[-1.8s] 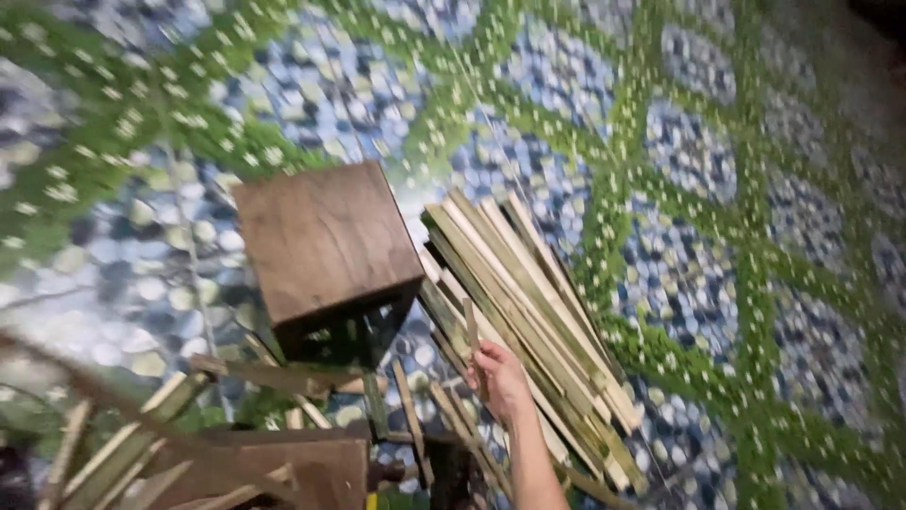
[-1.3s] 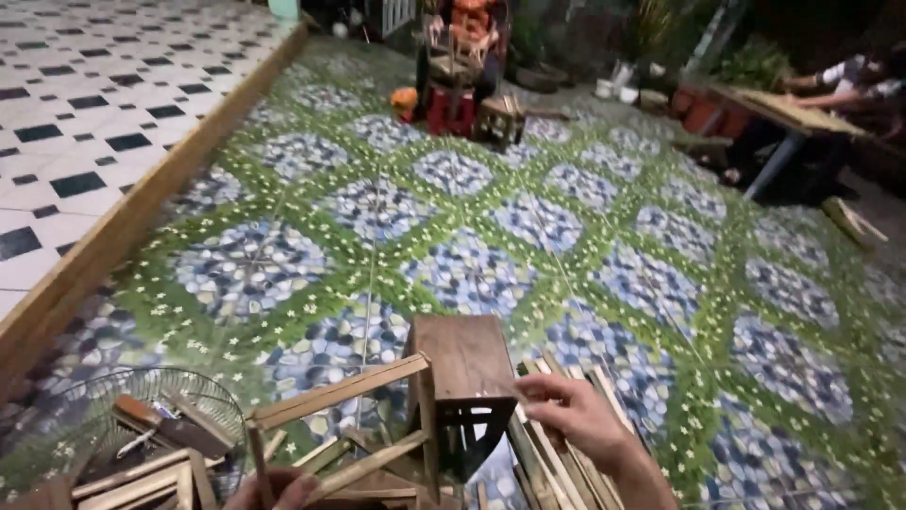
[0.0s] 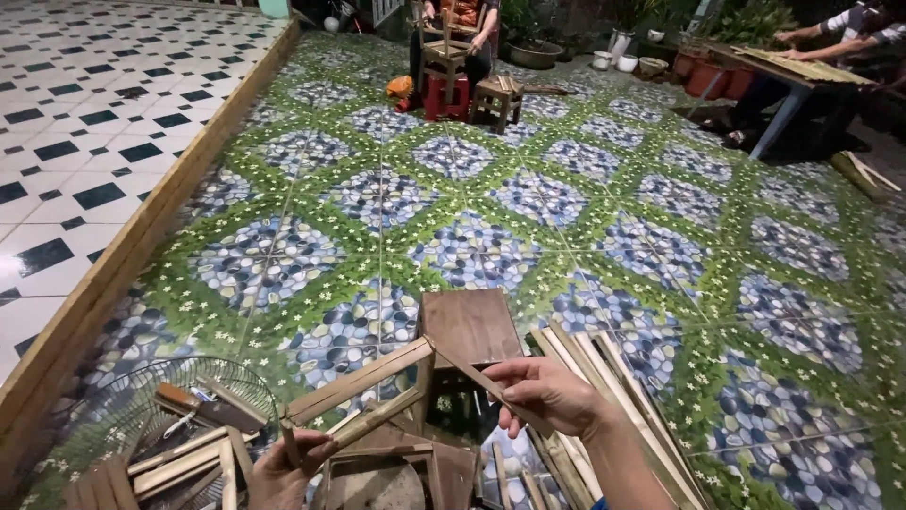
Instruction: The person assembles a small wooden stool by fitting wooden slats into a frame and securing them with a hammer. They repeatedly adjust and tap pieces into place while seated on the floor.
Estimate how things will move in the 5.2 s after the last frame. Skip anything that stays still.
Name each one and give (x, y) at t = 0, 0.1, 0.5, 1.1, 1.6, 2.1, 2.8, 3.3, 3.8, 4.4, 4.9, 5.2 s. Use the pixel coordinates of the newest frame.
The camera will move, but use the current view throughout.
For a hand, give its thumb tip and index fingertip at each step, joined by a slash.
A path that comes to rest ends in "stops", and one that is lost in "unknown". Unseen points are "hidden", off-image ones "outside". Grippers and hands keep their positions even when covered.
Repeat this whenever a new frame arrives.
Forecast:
short flat bamboo slat: (486, 384) (487, 387) (474, 409) (465, 414) stops
bamboo frame with two crossbars: (361, 404) (362, 406) (346, 417) (336, 424) stops
left hand: (335, 446)/(326, 440) (334, 447)/(325, 441) (282, 459)/(301, 455) (289, 470)/(297, 463) (305, 473)/(296, 463) stops
right hand: (504, 399)/(479, 381) (504, 400)/(479, 381) (484, 417)/(463, 401) (471, 421)/(453, 406) stops

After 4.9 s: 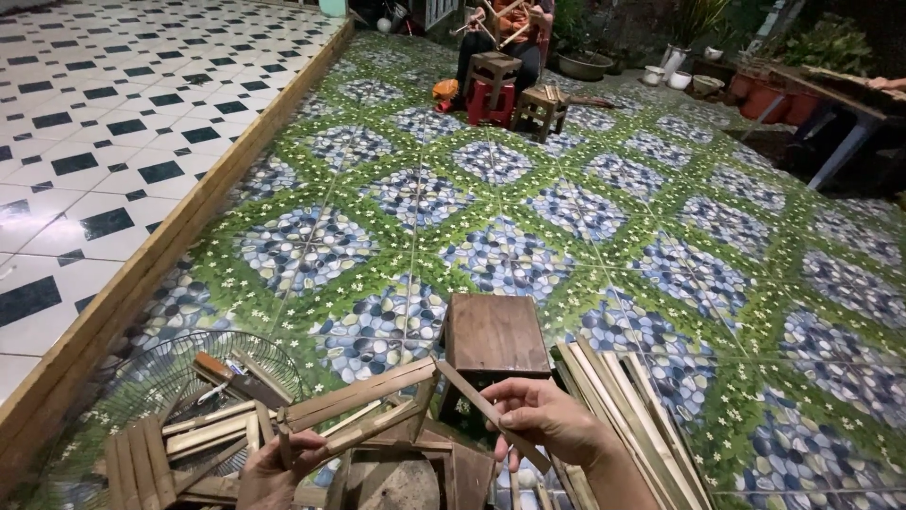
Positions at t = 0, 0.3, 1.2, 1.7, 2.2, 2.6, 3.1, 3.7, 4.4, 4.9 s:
short flat bamboo slat: (493, 415) (490, 417) (504, 412) (494, 399) (483, 449) (476, 454) (464, 433) (498, 444) (490, 477) (489, 476)
bamboo frame with two crossbars: (358, 414) (359, 413) (359, 409) (397, 442) (405, 509) outside (399, 501) (420, 507) outside outside
left hand: (327, 454)/(321, 445) (328, 452)/(321, 444) (328, 450)/(321, 441) (359, 472)/(357, 464) outside/(351, 476) (332, 508)/(340, 475) outside/(373, 471) (454, 473)/(457, 431) stops
right hand: (497, 421)/(478, 404) (496, 421)/(477, 405) (503, 407)/(483, 389) (482, 435)/(482, 408) (471, 485)/(472, 461) (464, 488)/(462, 463) (458, 464)/(453, 441) (504, 469)/(495, 436) (508, 486)/(487, 473) (502, 490)/(485, 479)

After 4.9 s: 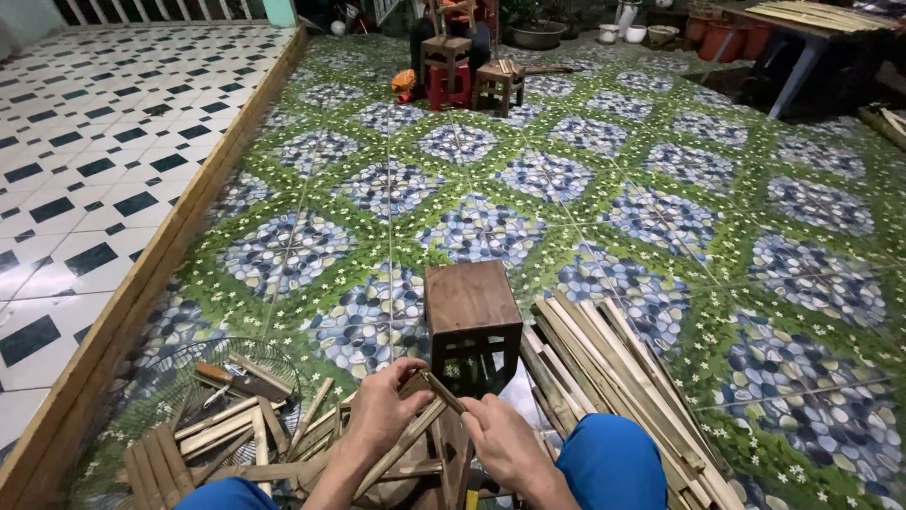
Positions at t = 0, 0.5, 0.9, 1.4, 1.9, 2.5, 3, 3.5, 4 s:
short flat bamboo slat: (453, 401) (451, 396) (451, 397) (450, 398) (497, 376) (454, 374) (439, 346) (432, 352) (443, 352)
bamboo frame with two crossbars: (406, 438) (408, 438) (408, 438) (407, 440) (407, 432) (405, 376) (406, 360) (399, 369) (403, 377)
left hand: (428, 400)/(426, 366) (430, 399)/(430, 364) (433, 397)/(429, 363) (431, 398)/(430, 370) (418, 389)/(415, 361) (398, 386)/(389, 360) (388, 391)/(378, 369) (380, 410)/(371, 384) (363, 445)/(339, 415)
right hand: (463, 408)/(452, 406) (462, 409)/(454, 409) (461, 408)/(455, 409) (461, 408)/(453, 406) (477, 389)/(469, 394) (448, 334)/(422, 349) (410, 338)/(415, 336) (400, 347)/(416, 342) (414, 345)/(424, 342)

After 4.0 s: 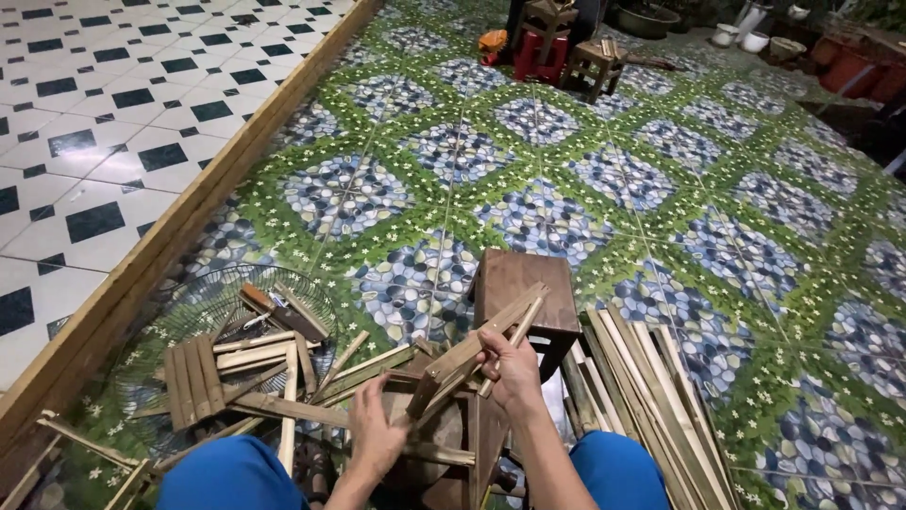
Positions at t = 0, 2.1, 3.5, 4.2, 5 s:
short flat bamboo slat: (511, 346) (690, 364) (462, 362) (456, 362) (475, 329)
bamboo frame with two crossbars: (464, 360) (636, 368) (436, 369) stops
left hand: (405, 414)/(386, 377) (502, 333)/(501, 328) (407, 400)/(402, 412) (400, 396)/(408, 426) (400, 403)/(407, 416)
right hand: (483, 331)/(493, 330) (633, 356)/(648, 344) (431, 358)/(445, 356) (426, 357)/(438, 356) (471, 346)/(470, 336)

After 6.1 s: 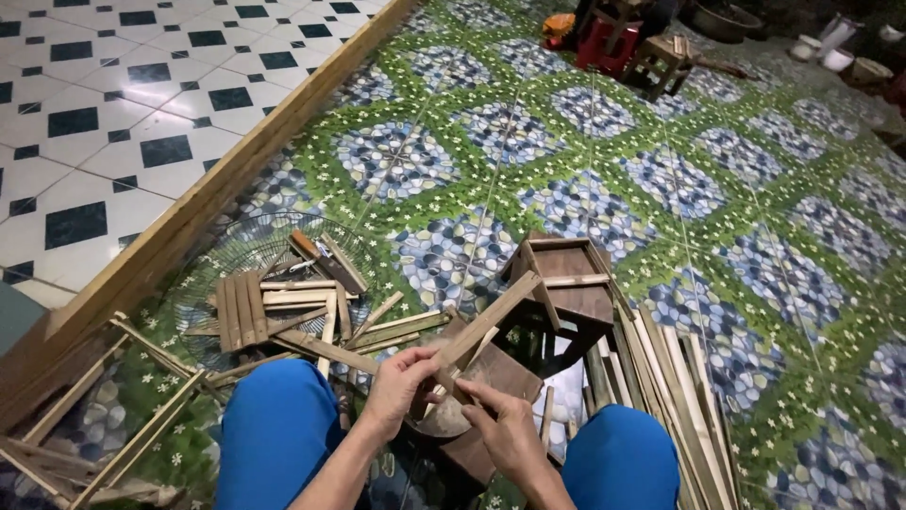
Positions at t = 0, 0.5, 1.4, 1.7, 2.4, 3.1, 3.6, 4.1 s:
short flat bamboo slat: (466, 398) (459, 408) (457, 403) (458, 404) (459, 402) (483, 424) (475, 436) (472, 437)
bamboo frame with two crossbars: (480, 336) (477, 335) (474, 336) (475, 335) (474, 334) (467, 335) (420, 352) (433, 356)
left hand: (438, 360)/(447, 358) (435, 359)/(443, 355) (428, 357)/(441, 351) (429, 356)/(442, 352) (428, 358)/(442, 352) (424, 353)/(430, 340) (362, 350)/(363, 350) (385, 360)/(382, 352)
right hand: (465, 409)/(457, 382) (467, 414)/(452, 384) (479, 420)/(455, 392) (477, 417)/(458, 390) (475, 417)/(459, 390) (496, 428)/(491, 428) (483, 423)/(493, 419) (485, 428)/(498, 422)

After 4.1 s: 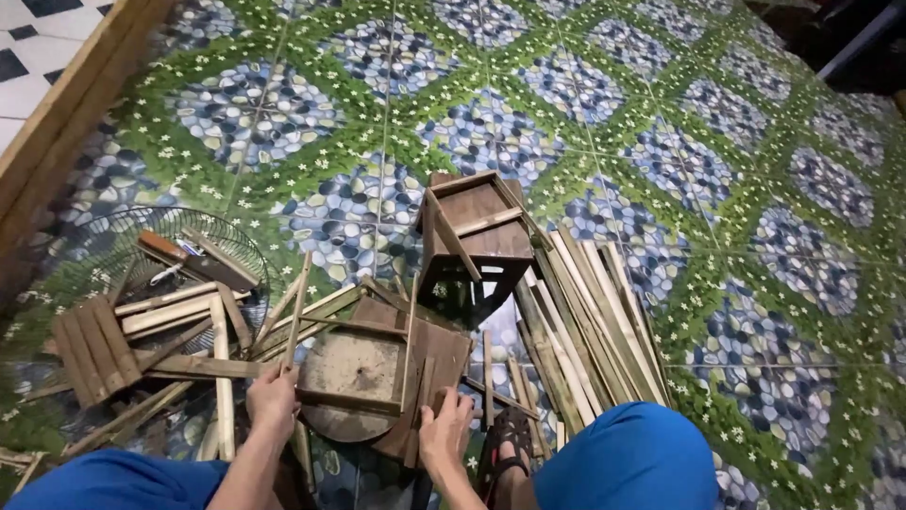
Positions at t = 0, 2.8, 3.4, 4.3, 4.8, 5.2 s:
short flat bamboo slat: (419, 412) (435, 411) (447, 391) (402, 329) (326, 339) (415, 317)
left hand: (294, 371)/(290, 362) (260, 368)/(267, 363) (313, 381)/(309, 380) (288, 363)/(290, 360) (281, 365)/(286, 366) (305, 382)/(301, 377)
right hand: (426, 407)/(440, 396) (493, 442)/(483, 448) (431, 409)/(449, 422) (381, 363)/(380, 355) (327, 336)/(329, 333) (414, 336)/(411, 328)

